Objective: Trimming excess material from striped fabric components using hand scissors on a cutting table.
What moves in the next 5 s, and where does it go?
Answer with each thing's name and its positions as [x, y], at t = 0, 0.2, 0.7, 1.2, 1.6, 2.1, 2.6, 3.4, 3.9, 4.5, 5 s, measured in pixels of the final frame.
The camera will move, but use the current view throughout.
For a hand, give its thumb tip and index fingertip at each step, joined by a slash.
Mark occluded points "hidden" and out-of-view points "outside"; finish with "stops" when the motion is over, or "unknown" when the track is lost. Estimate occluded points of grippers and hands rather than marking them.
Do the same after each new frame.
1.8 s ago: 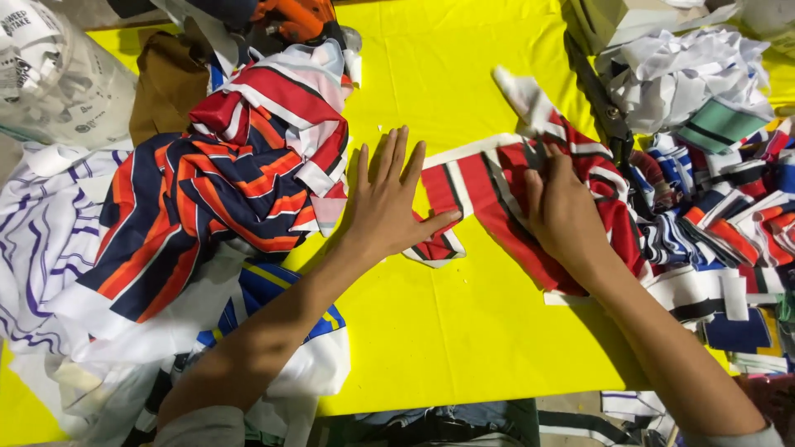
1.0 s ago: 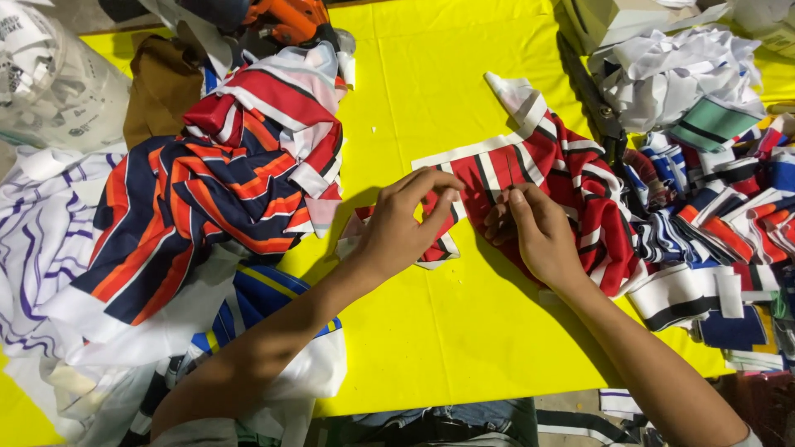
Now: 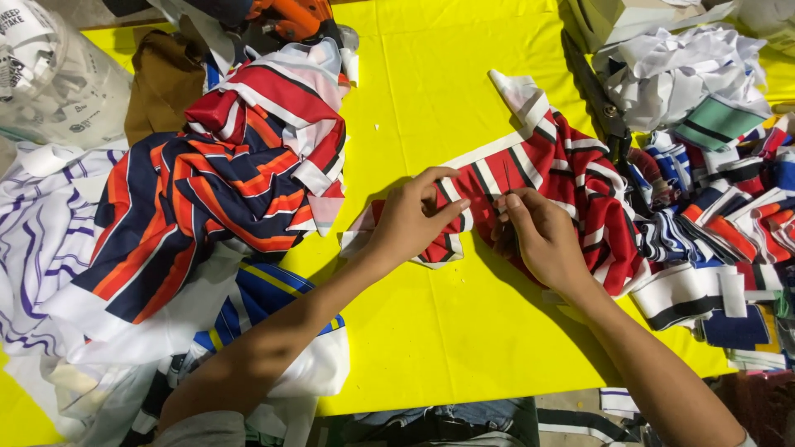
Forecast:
red fabric with black and white stripes: [544, 179] [544, 176] [567, 185] [542, 193] [543, 192] [543, 196] [544, 197] [545, 193] [547, 194] stops
small green-handled thread snips: [502, 199] [504, 198] [516, 137] [490, 229] [485, 228] [483, 232] [485, 232] [487, 233] stops
left hand: [458, 203]/[455, 177] [450, 203]/[461, 195] [453, 188]/[457, 182] [451, 186]/[452, 176] [456, 199]/[442, 164] [461, 208]/[451, 170] [464, 212]/[465, 181] [469, 218]/[465, 186] [471, 224]/[466, 183] [475, 223]/[471, 178] [477, 227]/[472, 175]
right hand: [513, 193]/[494, 205] [519, 193]/[500, 204] [513, 134]/[489, 166] [500, 225]/[494, 264] [482, 206]/[475, 242] [484, 209]/[466, 231] [492, 211]/[468, 234] [493, 215]/[484, 250] [496, 215]/[488, 248] [498, 215]/[490, 252] [499, 217]/[490, 256]

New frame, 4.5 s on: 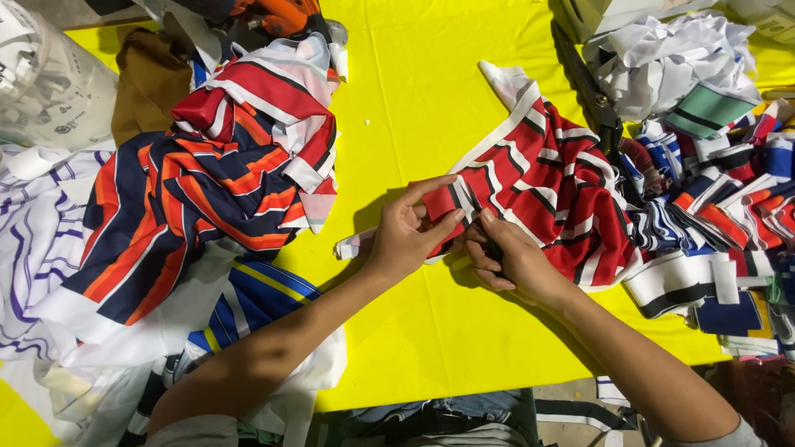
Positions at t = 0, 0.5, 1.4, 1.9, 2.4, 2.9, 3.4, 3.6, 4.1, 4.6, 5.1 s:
left hand: [467, 216]/[461, 171] [469, 220]/[462, 168] [466, 222]/[453, 167] [467, 216]/[453, 159] [469, 221]/[455, 162] [465, 221]/[451, 161] [466, 222]/[451, 154] [466, 225]/[450, 157] [469, 226]/[452, 155] [469, 229]/[455, 159] [470, 234]/[456, 165]
right hand: [490, 208]/[484, 245] [491, 210]/[483, 249] [491, 209]/[485, 262] [487, 212]/[482, 256] [491, 212]/[484, 257] [490, 214]/[485, 263] [492, 208]/[492, 269] [490, 209]/[485, 264] stops

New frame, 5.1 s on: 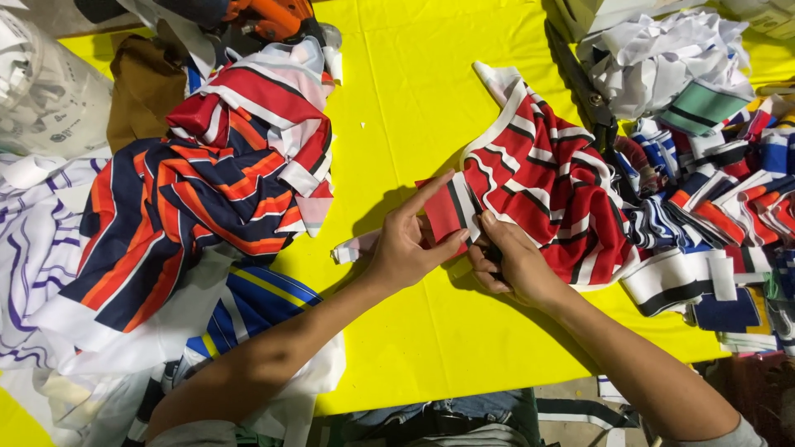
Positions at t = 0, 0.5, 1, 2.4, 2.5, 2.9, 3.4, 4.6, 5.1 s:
red fabric with black and white stripes: [540, 185] [540, 184] [540, 184] [524, 178] [521, 177] [548, 164] [546, 167] [525, 173] [529, 178]
small green-handled thread snips: [486, 237] [484, 237] [487, 240] [544, 172] [542, 168] [494, 156] [502, 169] [530, 232] [518, 221]
left hand: [468, 235]/[453, 166] [465, 239]/[453, 175] [467, 241]/[455, 178] [358, 233]/[399, 191] [376, 244]/[392, 199] [442, 204]/[435, 182] [448, 194]/[458, 199] [450, 223]/[461, 201] [458, 217]/[463, 206]
right hand: [491, 207]/[482, 260] [486, 206]/[482, 263] [489, 207]/[483, 263] [531, 181]/[543, 207] [537, 179]/[547, 207] [503, 166]/[495, 194] [508, 177]/[498, 201] [520, 269]/[546, 255] [501, 258]/[540, 254]

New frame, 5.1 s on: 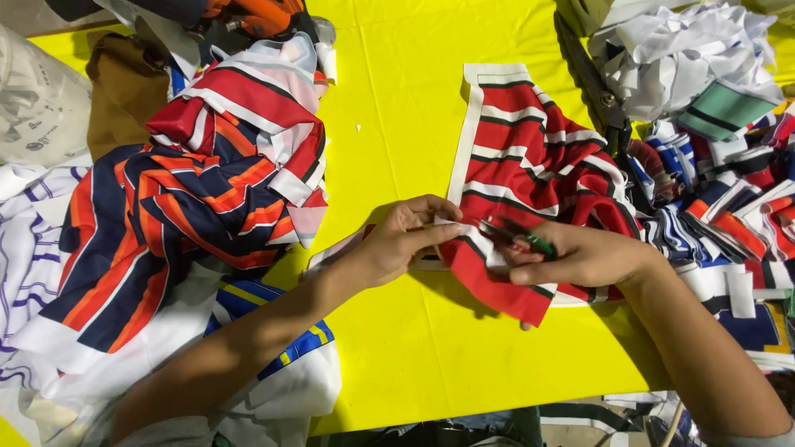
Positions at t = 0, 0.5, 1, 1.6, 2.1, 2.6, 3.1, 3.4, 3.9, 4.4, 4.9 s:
red fabric with black and white stripes: [534, 190] [548, 182] [549, 186] [547, 185] [538, 176] [546, 181] [546, 182] [536, 168] [522, 177] [522, 162] [520, 178]
small green-handled thread snips: [522, 237] [535, 202] [534, 202] [527, 201] [520, 199] [531, 196] [531, 204] [542, 198] [533, 205] [550, 205] [533, 202]
left hand: [457, 230]/[463, 218] [452, 233]/[466, 205] [457, 235]/[460, 192] [454, 236]/[463, 217] [497, 307]/[488, 299] [459, 228]/[445, 173] [453, 228]/[464, 193] [444, 218]/[450, 189] [456, 229]/[468, 221] [456, 237]/[465, 220] [443, 219]/[447, 170]
right hand: [503, 277]/[546, 274] [480, 234]/[534, 238] [473, 234]/[526, 240] [485, 228]/[527, 234] [480, 229]/[520, 233] [477, 225]/[518, 226] [471, 237]/[522, 235] [474, 215]/[496, 223] [471, 217]/[522, 230] [495, 188]/[530, 218] [482, 219]/[524, 236]

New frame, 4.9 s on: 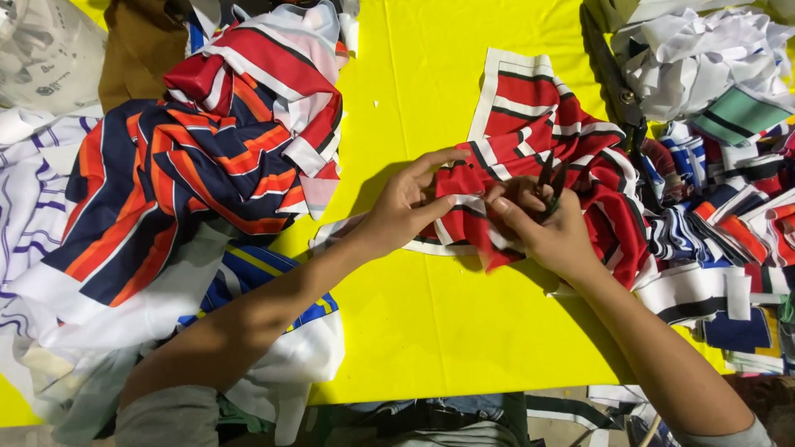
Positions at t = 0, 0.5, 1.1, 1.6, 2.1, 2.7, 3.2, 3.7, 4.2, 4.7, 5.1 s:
red fabric with black and white stripes: [540, 161] [550, 165] [559, 159] [554, 154] [547, 166] [546, 168] [541, 156] [544, 168] stops
small green-handled thread snips: [550, 186] [542, 202] [545, 188] [550, 190] [538, 202] [533, 202] [528, 190] [513, 223] [501, 224] [493, 227] [492, 228]
left hand: [459, 197]/[468, 149] [469, 211]/[481, 163] [463, 200]/[469, 172] [469, 207]/[484, 161] [459, 215]/[486, 184] [467, 221]/[479, 193] [464, 220]/[478, 183] [462, 223]/[478, 183] [459, 234]/[477, 193] [453, 242]/[476, 202] [455, 244]/[480, 207]
right hand: [497, 200]/[539, 219] [490, 223]/[532, 235] [494, 219]/[536, 222] [493, 222]/[537, 225] [496, 221]/[532, 232] [491, 229]/[523, 235] [554, 181]/[534, 181] [528, 232]/[500, 217] [517, 235]/[495, 228] [505, 237]/[502, 255] [505, 235]/[515, 262]

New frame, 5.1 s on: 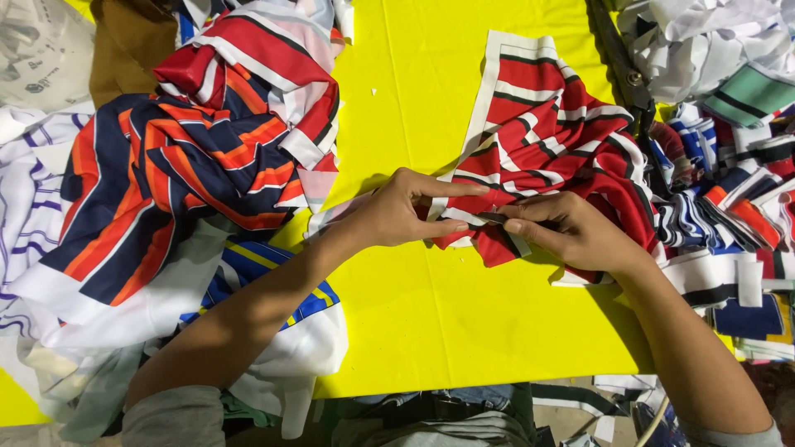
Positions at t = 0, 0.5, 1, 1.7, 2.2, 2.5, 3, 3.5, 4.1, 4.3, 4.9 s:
right hand: [507, 225]/[517, 253] [503, 227]/[522, 258] [508, 228]/[512, 251] [503, 227]/[513, 254] [507, 226]/[499, 245] [504, 227]/[505, 251] [501, 228]/[506, 254] [502, 229]/[502, 250] stops

